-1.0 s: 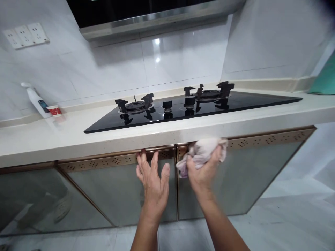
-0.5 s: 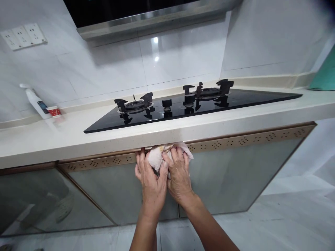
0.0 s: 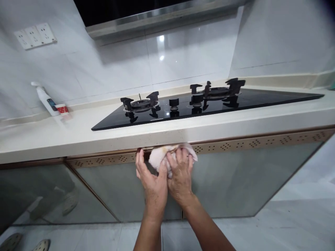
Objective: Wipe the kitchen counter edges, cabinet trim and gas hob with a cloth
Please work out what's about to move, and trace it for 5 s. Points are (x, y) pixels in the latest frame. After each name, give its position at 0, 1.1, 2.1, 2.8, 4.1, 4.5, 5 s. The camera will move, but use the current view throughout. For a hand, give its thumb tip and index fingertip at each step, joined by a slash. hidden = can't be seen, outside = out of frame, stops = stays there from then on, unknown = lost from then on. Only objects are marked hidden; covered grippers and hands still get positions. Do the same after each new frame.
pale pink cloth with purple patch: (167, 155) (150, 174) (175, 162) (173, 157) hidden (142, 162) (147, 162)
left hand: (162, 161)/(141, 150) (139, 161)/(121, 153) (159, 167)/(152, 151) (176, 165)/(169, 162) unknown
right hand: (167, 168)/(167, 153) (153, 184)/(148, 177) (169, 175)/(172, 161) (176, 164)/(171, 150) (197, 149)/(200, 126) (190, 155)/(200, 134) (189, 159)/(203, 141)

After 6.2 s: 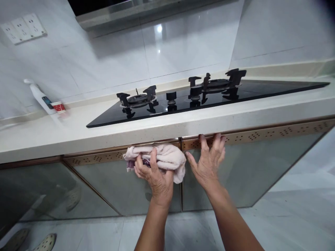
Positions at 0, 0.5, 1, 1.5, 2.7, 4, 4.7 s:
pale pink cloth with purple patch: (158, 160) (128, 159) (171, 159) (145, 166) (169, 174) (169, 154) (190, 150)
left hand: (166, 163)/(155, 151) (130, 157)/(110, 156) (179, 163)/(173, 152) (146, 164)/(132, 160) (166, 178)/(158, 169) (147, 169)/(154, 160) (172, 172)/(169, 158)
right hand: (189, 152)/(203, 135) (187, 152)/(203, 135) (197, 152)/(204, 135) (191, 152)/(204, 136) (188, 154)/(203, 135) (158, 170)/(169, 154) (178, 157)/(202, 141)

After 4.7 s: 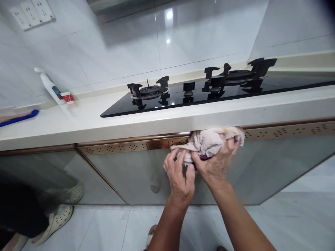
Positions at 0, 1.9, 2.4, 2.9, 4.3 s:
pale pink cloth with purple patch: (207, 144) hidden hidden hidden (192, 150)
left hand: (187, 165)/(183, 151) (186, 159)/(180, 145) (185, 159)/(180, 145) (185, 159)/(180, 145) (187, 170)/(181, 162)

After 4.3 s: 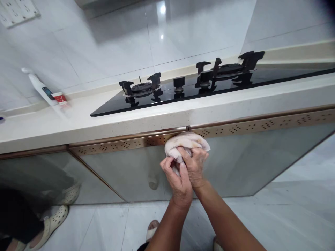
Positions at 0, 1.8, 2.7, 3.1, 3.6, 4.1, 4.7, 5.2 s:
pale pink cloth with purple patch: (184, 146) (182, 156) (136, 148) (200, 144) (111, 154) (144, 148) (122, 149) (136, 146)
left hand: (180, 166)/(173, 158) (178, 169)/(165, 152) (145, 149)/(123, 152) (202, 155)/(202, 142) (117, 157)/(107, 153) (151, 155)/(141, 149) (127, 151)/(114, 147) (145, 149)/(128, 145)
right hand: (178, 155)/(176, 148) (181, 157)/(178, 141) (206, 138)/(233, 123) (211, 141)/(227, 124) (205, 139)/(228, 124) stops

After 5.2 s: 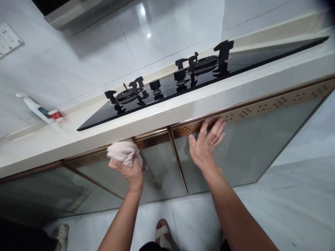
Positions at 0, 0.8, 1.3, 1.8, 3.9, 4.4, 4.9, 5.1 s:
pale pink cloth with purple patch: (125, 153) (95, 168) (123, 175) (175, 158) hidden hidden (182, 111) (157, 111)
left hand: (134, 155)/(117, 153) (102, 168)/(87, 167) (135, 170)/(125, 169) (180, 161)/(168, 154) (129, 131)/(125, 126) (131, 135)/(126, 128) (128, 134)/(124, 128) (122, 132)/(121, 127)

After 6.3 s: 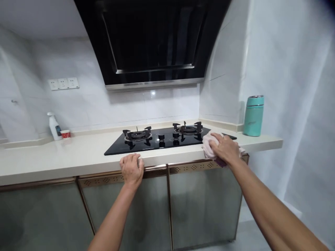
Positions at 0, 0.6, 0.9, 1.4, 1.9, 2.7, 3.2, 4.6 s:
pale pink cloth with purple patch: (216, 148) (150, 158) (147, 161) (151, 161) (152, 160) (87, 166) (159, 156) (161, 158)
left hand: (141, 160)/(141, 156) (138, 161)/(139, 163) (138, 161)/(138, 163) (163, 154)/(155, 147) (166, 158)/(159, 151) (94, 162)/(91, 155) (166, 157)/(163, 148) (170, 162)/(163, 147)
right hand: (212, 140)/(212, 135) (138, 153)/(138, 149) (145, 151)/(144, 145) (164, 143)/(161, 141) (170, 149)/(169, 146) (169, 151)/(168, 146) (170, 148)/(168, 145) (173, 149)/(169, 146)

